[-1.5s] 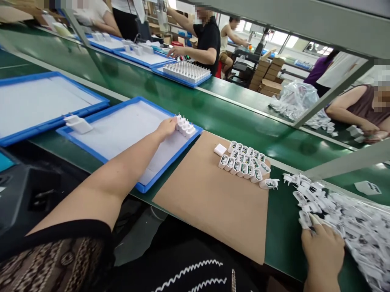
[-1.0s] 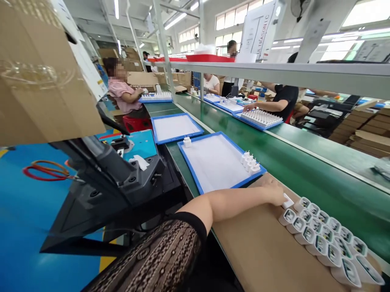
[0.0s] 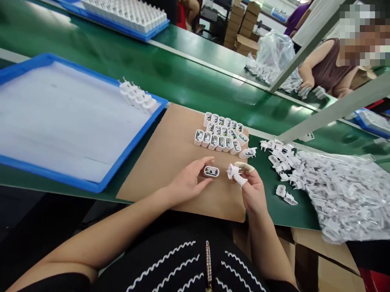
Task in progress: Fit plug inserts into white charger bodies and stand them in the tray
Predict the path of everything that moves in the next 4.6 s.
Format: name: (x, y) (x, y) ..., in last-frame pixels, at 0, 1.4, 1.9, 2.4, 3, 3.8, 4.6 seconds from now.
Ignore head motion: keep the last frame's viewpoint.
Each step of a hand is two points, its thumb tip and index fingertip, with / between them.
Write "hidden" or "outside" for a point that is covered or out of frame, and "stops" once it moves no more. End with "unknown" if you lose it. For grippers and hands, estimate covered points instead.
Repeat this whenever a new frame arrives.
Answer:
white charger body: (211, 172) (197, 173) (86, 82) (121, 88) stops
white plug insert: (232, 171) (198, 170) (82, 75) hidden hidden hidden hidden
white charger body: hidden (286, 125) (286, 125) (286, 125) (272, 123) (216, 172) (208, 172)
white plug insert: hidden hidden (274, 155) (283, 164) (265, 162) (241, 167) (210, 169)
left hand: (212, 178)/(215, 162) (196, 176)/(198, 167) (104, 85)/(98, 85) unknown
right hand: (235, 174)/(236, 165) (246, 166)/(250, 150) (279, 164)/(284, 157) (279, 166)/(281, 161) (262, 161)/(268, 154) (243, 173)/(242, 162) (218, 169)/(210, 171)

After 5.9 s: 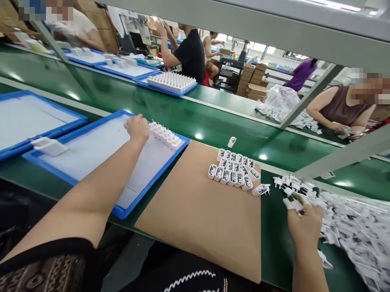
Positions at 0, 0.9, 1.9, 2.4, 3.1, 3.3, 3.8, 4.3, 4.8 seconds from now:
white charger body: (232, 142) (228, 187) (221, 207) (220, 207) (212, 197) (137, 131) (148, 126) stops
white plug insert: (294, 204) (248, 215) (223, 204) (222, 205) (211, 196) (132, 127) (150, 123) hidden hidden
white plug insert: hidden hidden hidden hidden hidden hidden (293, 203) (283, 199) (279, 209)
left hand: (157, 119)/(157, 117) (229, 189)/(231, 183) (222, 212)/(226, 209) (222, 213)/(224, 210) (209, 203)/(212, 193) (143, 136)/(136, 130) (154, 118)/(152, 129) (256, 148)/(245, 148) (258, 162)/(259, 157)
right hand: (289, 201)/(292, 199) (248, 215)/(249, 206) (235, 209)/(229, 215) (233, 207)/(225, 213) (268, 198)/(272, 185) (287, 201)/(296, 194) (293, 205)/(294, 201) (278, 199)/(284, 189) (289, 215)/(284, 208)

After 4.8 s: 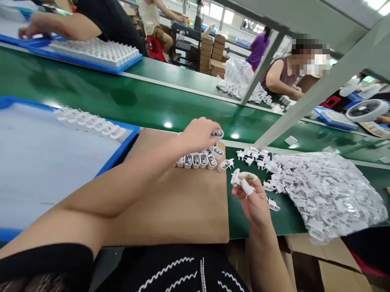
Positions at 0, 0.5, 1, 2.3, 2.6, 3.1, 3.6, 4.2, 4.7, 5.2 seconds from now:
white charger body: (217, 134) (191, 190) (190, 191) (191, 192) (191, 192) (191, 192) (194, 192) outside (28, 108) (54, 113)
white plug insert: (236, 178) (213, 185) (200, 186) (190, 189) (190, 190) (188, 190) (191, 190) outside hidden hidden
white plug insert: hidden hidden hidden hidden hidden (223, 162) (223, 162) (238, 162) (243, 164) (240, 166)
left hand: (217, 138)/(219, 133) (196, 198)/(196, 181) (193, 196)/(195, 189) (190, 197)/(195, 190) (190, 198)/(195, 190) (190, 197)/(194, 193) (192, 199)/(195, 194) (4, 107)/outside unknown
right hand: (243, 181)/(241, 175) (214, 183)/(214, 179) (201, 190)/(201, 180) (193, 190)/(190, 183) (200, 188)/(191, 186) (201, 191)/(191, 196) (198, 194)/(190, 183) (240, 164)/(236, 159) (243, 170)/(247, 164) (239, 166)/(245, 159)

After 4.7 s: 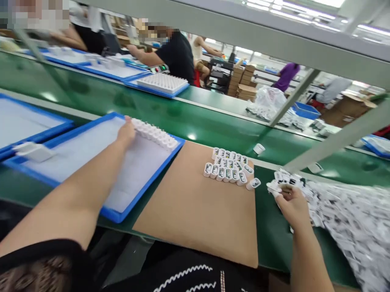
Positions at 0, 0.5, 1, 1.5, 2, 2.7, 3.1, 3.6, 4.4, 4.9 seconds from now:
white charger body: (125, 123) (138, 127) stops
white charger body: (259, 149) (259, 149) (251, 146) (249, 172) (225, 199) (220, 199) (222, 198) (119, 115) (134, 124) (134, 124)
white plug insert: (274, 187) (271, 188) (269, 185) (262, 192) (242, 200) (225, 199) (227, 198) (118, 109) hidden hidden
white plug insert: hidden hidden hidden hidden hidden hidden hidden hidden (275, 190) (275, 204)
right hand: (275, 193)/(278, 187) (272, 188)/(277, 182) (274, 187)/(273, 181) (269, 189)/(266, 185) (242, 203)/(241, 193) (232, 197)/(228, 204) (228, 202)/(223, 199) (275, 186)/(277, 181) (266, 188)/(272, 188) (268, 202)/(272, 195)

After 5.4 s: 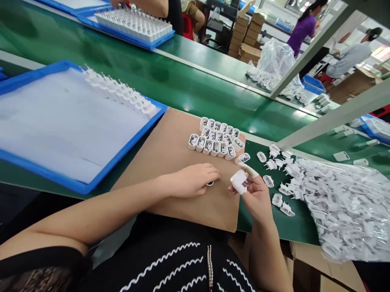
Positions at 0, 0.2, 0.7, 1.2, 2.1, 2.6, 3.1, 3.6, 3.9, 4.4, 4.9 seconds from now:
white charger body: (210, 182) (210, 177) (204, 175) (202, 175) (200, 178) (52, 66) (66, 70) (81, 75) stops
white plug insert: (238, 179) (229, 179) (214, 187) (209, 175) (209, 174) (50, 60) hidden hidden hidden hidden hidden
white charger body: (243, 158) (243, 158) (243, 158) (243, 158) (243, 158) (243, 158) (243, 158) (249, 161) (225, 185) (208, 183) (203, 182)
white plug insert: hidden hidden hidden hidden hidden hidden (290, 193) (263, 184) (250, 189) (213, 183) (208, 181)
left hand: (205, 186)/(219, 184) (213, 189)/(213, 168) (210, 191)/(217, 181) (209, 185)/(210, 171) (205, 184)/(208, 177) (65, 74)/(56, 76) (123, 79)/(129, 77) (244, 165)/(249, 161) (221, 185)/(229, 178) (212, 190)/(214, 183) (210, 188)/(213, 185)
right hand: (234, 182)/(238, 168) (224, 185)/(229, 172) (215, 191)/(218, 184) (218, 176)/(210, 169) (215, 181)/(217, 162) (272, 192)/(282, 183) (282, 192)/(283, 186) (266, 185)/(264, 179) (251, 186)/(253, 177) (223, 185)/(215, 179) (221, 181)/(217, 189)

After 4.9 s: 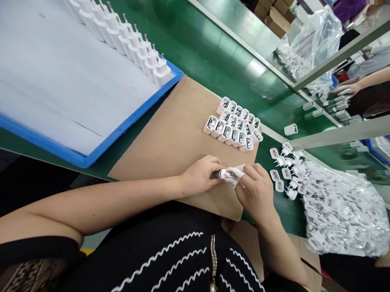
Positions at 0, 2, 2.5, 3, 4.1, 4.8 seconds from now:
white charger body: (220, 174) hidden hidden outside outside hidden
white charger body: (291, 130) (291, 130) (276, 114) (258, 168) (220, 168) (223, 171)
white plug insert: hidden (268, 163) (277, 168) (269, 164) (226, 167) (227, 169)
left hand: (224, 180)/(227, 177) outside (264, 117)/(256, 110) (239, 164)/(248, 157) (227, 175)/(223, 171) (225, 178)/(224, 172)
right hand: (240, 176)/(235, 184) (270, 168)/(270, 160) (286, 165)/(284, 159) (274, 166)/(276, 159) (239, 174)/(225, 162) (239, 173)/(244, 154)

